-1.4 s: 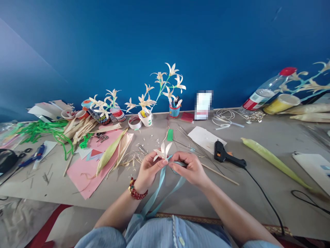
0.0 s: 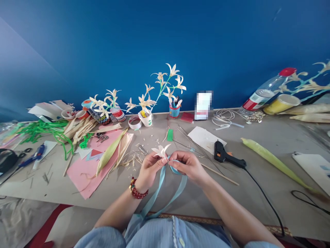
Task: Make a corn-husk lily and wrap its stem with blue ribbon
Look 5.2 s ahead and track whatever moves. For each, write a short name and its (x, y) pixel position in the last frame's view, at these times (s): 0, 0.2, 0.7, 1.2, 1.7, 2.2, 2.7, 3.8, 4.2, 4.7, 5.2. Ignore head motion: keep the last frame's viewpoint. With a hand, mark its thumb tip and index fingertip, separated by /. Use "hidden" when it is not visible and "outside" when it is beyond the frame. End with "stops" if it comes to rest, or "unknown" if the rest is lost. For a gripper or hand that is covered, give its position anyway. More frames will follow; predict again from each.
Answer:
right hand: (169, 161)/(172, 165) (169, 162)/(172, 165) (169, 160)/(171, 164) (170, 157)/(172, 157) (171, 158)/(174, 159) (169, 162)/(172, 161) (168, 162)/(171, 164) (169, 161)/(171, 163) (168, 161)/(172, 164) (168, 160)/(171, 164) (170, 160)/(174, 165)

